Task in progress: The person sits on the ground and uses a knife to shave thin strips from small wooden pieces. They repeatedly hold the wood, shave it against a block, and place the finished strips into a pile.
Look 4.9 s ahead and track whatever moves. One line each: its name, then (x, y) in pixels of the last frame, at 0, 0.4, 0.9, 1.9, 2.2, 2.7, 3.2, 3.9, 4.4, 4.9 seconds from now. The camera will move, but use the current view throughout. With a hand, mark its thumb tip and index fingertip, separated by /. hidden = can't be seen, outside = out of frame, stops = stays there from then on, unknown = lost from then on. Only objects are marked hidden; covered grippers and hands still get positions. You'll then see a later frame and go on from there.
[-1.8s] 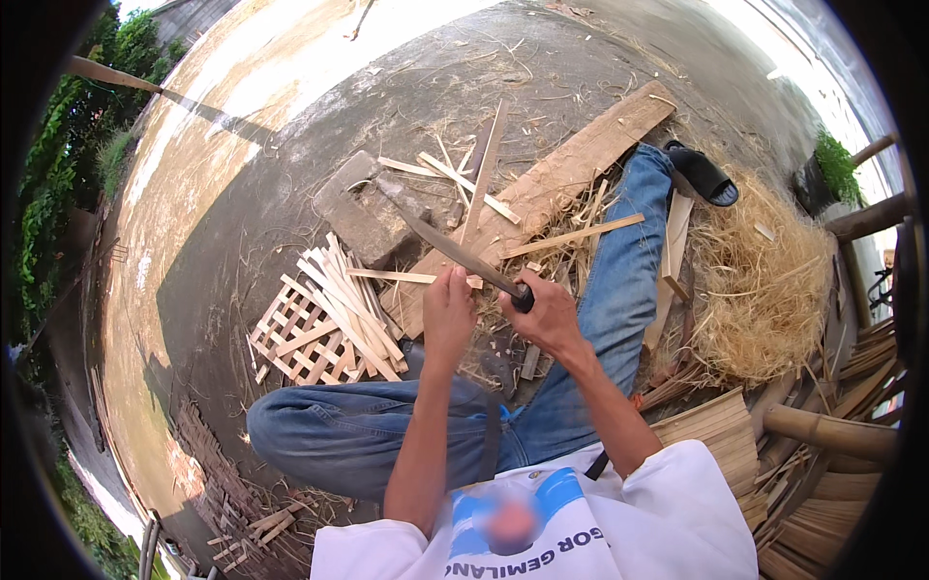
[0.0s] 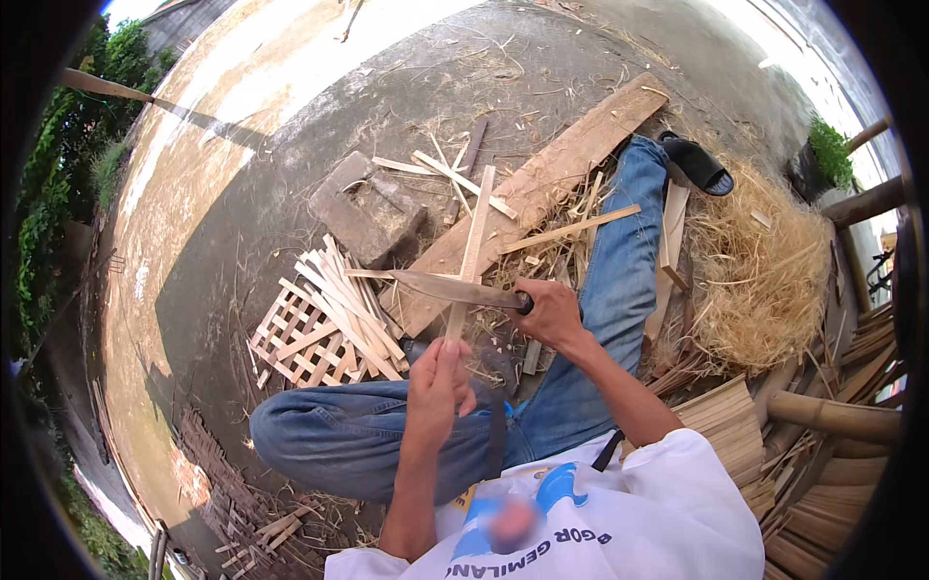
large knife with black handle: (464, 291) (560, 186) (465, 325) (542, 218) (522, 251) (500, 256) (500, 266) (437, 282) (464, 276) (471, 276)
thin flat bamboo strip: (472, 254) (491, 244) (469, 223) (483, 281) (444, 233) (416, 233) (394, 239) (395, 251) stops
left hand: (451, 338)/(468, 352) (455, 336)/(476, 343) (462, 327)/(470, 336) (466, 368)/(478, 383) (465, 316)/(482, 319) (419, 252)/(433, 235) (374, 232)/(367, 222) (378, 249)/(360, 240) stops
right hand: (511, 299)/(521, 294) (557, 225)/(570, 241) (511, 328)/(520, 315) (546, 246)/(557, 247) (511, 288)/(513, 302) (500, 319)/(505, 316) (495, 310)/(507, 308) (465, 312)/(478, 321) (476, 305)/(489, 319) (481, 304)/(495, 316)

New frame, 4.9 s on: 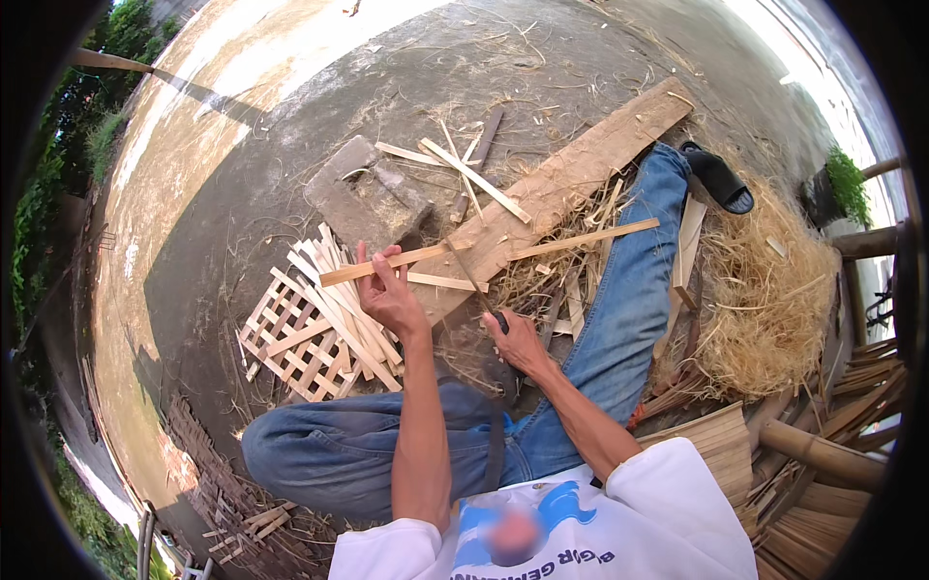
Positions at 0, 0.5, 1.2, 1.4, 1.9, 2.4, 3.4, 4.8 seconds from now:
large knife with black handle: (475, 286) (482, 279) (488, 282) (455, 283) (465, 276) (493, 279) (466, 285) (456, 267)
thin flat bamboo strip: (395, 261) (395, 259) (399, 252) (407, 246) (401, 246) (401, 243) (410, 288) (351, 279)
left hand: (377, 257)/(361, 243) (381, 255)/(366, 240) (388, 247)/(386, 239) (393, 244)/(396, 243) (390, 241)/(397, 238) (387, 242)/(390, 225) (373, 266)/(379, 254) (360, 289)/(352, 298)
right hand: (485, 317)/(497, 328) (488, 316)/(498, 322) (491, 314)/(497, 330) (467, 319)/(482, 333) (482, 315)/(497, 329) (499, 310)/(511, 328) (467, 341)/(480, 334) (478, 300)/(493, 286)

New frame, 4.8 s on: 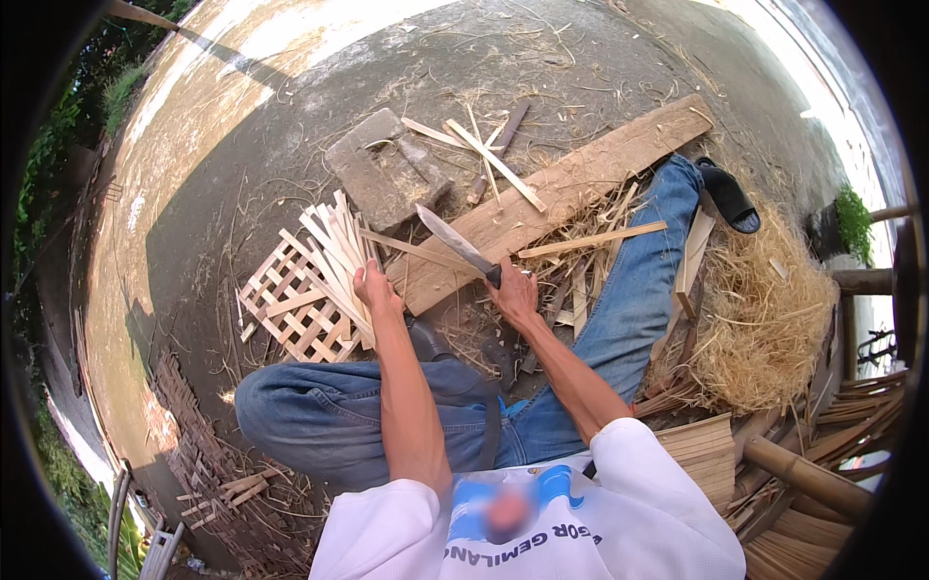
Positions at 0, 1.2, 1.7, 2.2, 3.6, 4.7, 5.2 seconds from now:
large knife with black handle: (464, 248) (437, 267) (477, 252) (473, 251) (437, 262) (525, 220) (502, 254)
thin flat bamboo strip: (420, 251) (404, 232) (394, 239) (394, 235) (400, 226) (452, 201) (512, 185)
left hand: (367, 260)/(357, 269) (376, 220)/(376, 207) (367, 226)/(369, 213) (369, 222)/(373, 210) (392, 218)/(382, 203) (488, 239)/(479, 224) (507, 259)/(515, 258)
right hand: (484, 283)/(500, 271) (455, 305)/(470, 312) (477, 287)/(490, 298) (483, 289)/(501, 298) (457, 303)/(470, 304) (505, 264)/(517, 268) (539, 291)/(551, 283)

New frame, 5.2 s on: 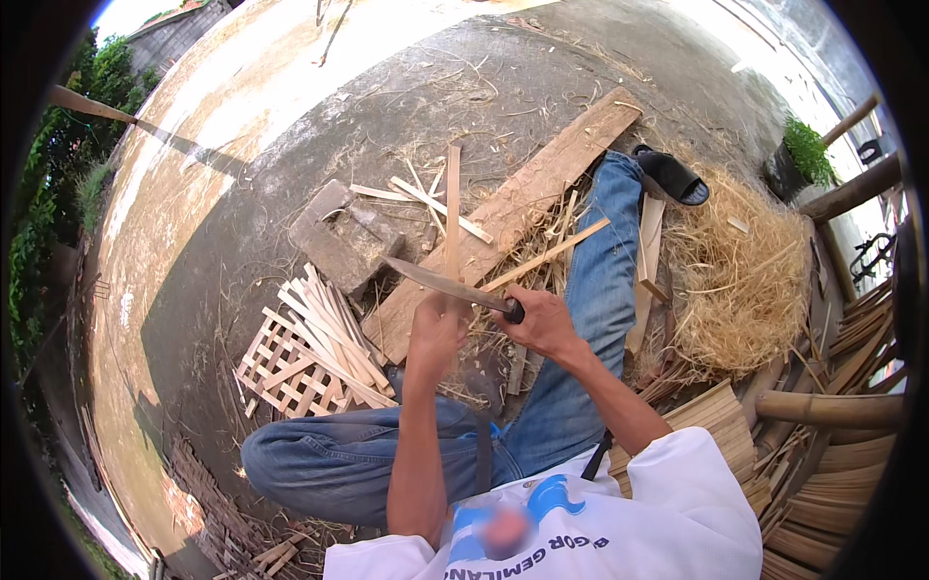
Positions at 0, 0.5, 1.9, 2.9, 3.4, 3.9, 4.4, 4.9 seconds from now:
large knife with black handle: (459, 289) (456, 312) (459, 288) (470, 291) (437, 331) (457, 319) (478, 294) (484, 292)
thin flat bamboo strip: (453, 225) (488, 259) (475, 250) (420, 297) (422, 310) (423, 307) (427, 303) (412, 290)
left hand: (460, 292)/(469, 289) (474, 330)/(484, 326) (448, 314)/(455, 333) (407, 343)/(405, 341) (398, 351)/(393, 350) (400, 348)/(391, 345) (410, 341)/(400, 338) (404, 334)/(397, 332)
right hand: (500, 314)/(510, 304) (498, 324)/(507, 311) (510, 300)/(522, 300) (489, 326)/(506, 326) (469, 352)/(484, 345) (485, 335)/(503, 333) (491, 327)/(510, 327) (495, 318)/(509, 325)

